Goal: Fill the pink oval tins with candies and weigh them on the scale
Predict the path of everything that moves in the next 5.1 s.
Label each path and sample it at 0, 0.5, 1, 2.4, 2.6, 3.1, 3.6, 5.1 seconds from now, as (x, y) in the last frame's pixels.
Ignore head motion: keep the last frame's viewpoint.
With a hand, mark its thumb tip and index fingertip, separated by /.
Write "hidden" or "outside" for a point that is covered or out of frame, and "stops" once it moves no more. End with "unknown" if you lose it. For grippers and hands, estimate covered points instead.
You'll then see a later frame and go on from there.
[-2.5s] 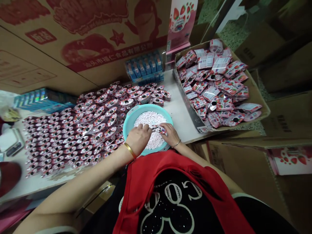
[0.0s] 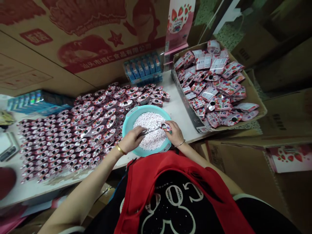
narrow metal scoop: (151, 131) (152, 117) (163, 104) (141, 130) (130, 132) (135, 136) (128, 126) (153, 128)
turquoise basin of candies: (147, 130) (147, 130) (147, 130) (147, 130) (147, 130) (155, 130) (152, 128) (151, 127)
pink oval tin: (166, 127) (160, 128) (174, 106) (167, 95) stops
pink oval tin: hidden hidden hidden (211, 105) (218, 103) (177, 121) (170, 126) (166, 127)
left hand: (144, 136)/(147, 132) (151, 127)/(148, 126) (160, 110)/(160, 109) (137, 136)/(136, 133) (129, 138)/(125, 139) (133, 141)/(128, 140) (130, 132)/(127, 128) (145, 132)/(150, 128)
right hand: (167, 130)/(164, 123) (161, 132)/(159, 125) (171, 108)/(173, 104) (206, 109)/(213, 103) (208, 108)/(220, 103) (175, 118)/(173, 119) (170, 125)/(176, 126) (167, 129)/(163, 122)

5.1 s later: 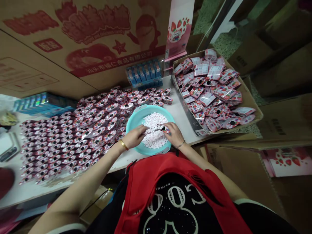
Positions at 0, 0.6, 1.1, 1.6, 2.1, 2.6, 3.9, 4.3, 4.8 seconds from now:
narrow metal scoop: (152, 130) (150, 122) (154, 132) (155, 133) (156, 129) (140, 121) (158, 131) (149, 128) (156, 126)
pink oval tin: (165, 129) (165, 128) (173, 123) (172, 125) (162, 131) (173, 106) (169, 102) stops
pink oval tin: hidden hidden hidden hidden hidden hidden (190, 105) (170, 125) (165, 128)
left hand: (145, 134)/(150, 130) (144, 127)/(146, 125) (153, 137)/(157, 134) (149, 138)/(152, 134) (151, 132)/(155, 129) (137, 126)/(136, 120) (153, 139)/(157, 135) (144, 134)/(146, 129) (148, 129)/(150, 131)
right hand: (166, 132)/(162, 125) (166, 132)/(164, 125) (169, 127)/(173, 121) (171, 128)/(172, 122) (162, 133)/(158, 126) (172, 110)/(173, 104) (193, 108)/(197, 103) (170, 130)/(174, 125) (165, 131)/(165, 125)

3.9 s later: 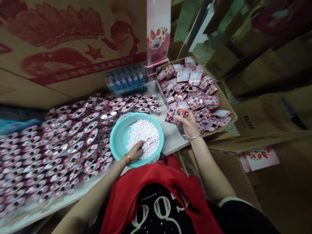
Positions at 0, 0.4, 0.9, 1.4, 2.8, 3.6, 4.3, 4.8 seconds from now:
narrow metal scoop: (146, 141) (135, 140) (142, 139) (142, 135) (143, 138) (137, 132) (143, 145) (143, 147)
pink oval tin: (175, 114) (157, 135) (152, 138) (159, 131) (153, 138) (155, 115) stops
pink oval tin: hidden hidden hidden hidden hidden hidden (186, 117) (160, 133)
left hand: (141, 150)/(145, 145) (129, 148)/(132, 142) (133, 144)/(135, 144) (137, 140)/(140, 137) (132, 146)/(137, 143) (133, 138)/(136, 134) (141, 150)/(145, 145) (140, 152)/(142, 146)
right hand: (177, 117)/(180, 112) (157, 140)/(161, 134) (152, 142)/(152, 135) (158, 135)/(161, 129) (153, 140)/(151, 134) (163, 119)/(161, 117) (184, 121)/(187, 114) (162, 131)/(165, 127)

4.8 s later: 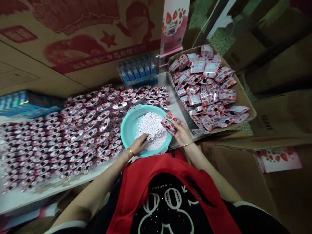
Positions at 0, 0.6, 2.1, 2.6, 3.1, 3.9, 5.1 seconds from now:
narrow metal scoop: (152, 136) (148, 132) (152, 134) (150, 132) (158, 128) (122, 111) (144, 126)
pink oval tin: (170, 124) (159, 127) (174, 125) (160, 130) (158, 133) hidden hidden
left hand: (149, 140)/(151, 135) (142, 137)/(146, 133) (146, 140)/(147, 135) (142, 136)/(146, 130) (152, 140)/(151, 127) (121, 120)/(119, 117) (137, 129)/(139, 125)
right hand: (173, 122)/(176, 118) (160, 124)/(161, 123) (173, 132)/(177, 124) (161, 135)/(164, 127) (157, 138)/(158, 130) (175, 131)/(175, 126) (187, 134)/(182, 127)

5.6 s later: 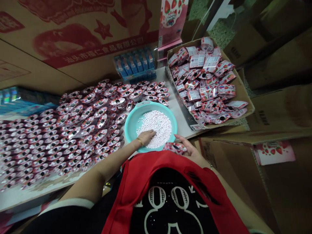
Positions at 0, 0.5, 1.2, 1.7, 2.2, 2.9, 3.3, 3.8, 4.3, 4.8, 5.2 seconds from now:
narrow metal scoop: (154, 133) (154, 130) (155, 125) (155, 132) (152, 130) (156, 126) (151, 130) (145, 119) (149, 126) (111, 119) (117, 119)
pink oval tin: (176, 148) (174, 128) (165, 129) (170, 124) (168, 124) (162, 128) (157, 129) (158, 128) (151, 132) hidden hidden
left hand: (152, 136)/(155, 135) (146, 133)/(150, 131) (147, 126)/(149, 127) (151, 135)/(154, 135) (142, 134)/(149, 132) (152, 129)/(151, 129) (150, 139)/(145, 133) (141, 128)/(139, 125) (147, 136)/(144, 132) (119, 125)/(114, 127) (123, 124)/(116, 121)
right hand: (177, 153)/(175, 138) (175, 132)/(173, 125) (167, 132)/(163, 124) (171, 127)/(171, 120) (170, 127)/(168, 120) (164, 131)/(158, 124) (161, 132)/(155, 126) (158, 133)/(157, 126) (151, 135)/(148, 130) (169, 114)/(169, 111) (209, 103)/(221, 100)

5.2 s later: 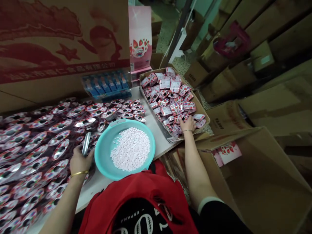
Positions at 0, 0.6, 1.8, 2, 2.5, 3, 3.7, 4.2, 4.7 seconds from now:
narrow metal scoop: (86, 143) (135, 141) (134, 155) (134, 156) (134, 149) (127, 141) (134, 156) (130, 149) (133, 147)
pink oval tin: hidden (182, 122) (172, 121) (159, 137) (144, 147) (146, 145) (151, 141) (145, 143) (142, 148)
left hand: (95, 148)/(86, 145) (130, 147)/(133, 145) (129, 163)/(136, 157) (131, 163)/(135, 156) (123, 156)/(129, 151) (121, 147)/(122, 145) (130, 164)/(135, 160) (121, 155)/(125, 150) (122, 152)/(129, 146)
right hand: (181, 118)/(189, 115) (179, 120)/(182, 117) (170, 123)/(175, 117) (156, 142)/(159, 134) (148, 150)/(142, 142) (149, 148)/(144, 141) (149, 144)/(150, 137) (148, 146)/(144, 139) (142, 150)/(138, 143)

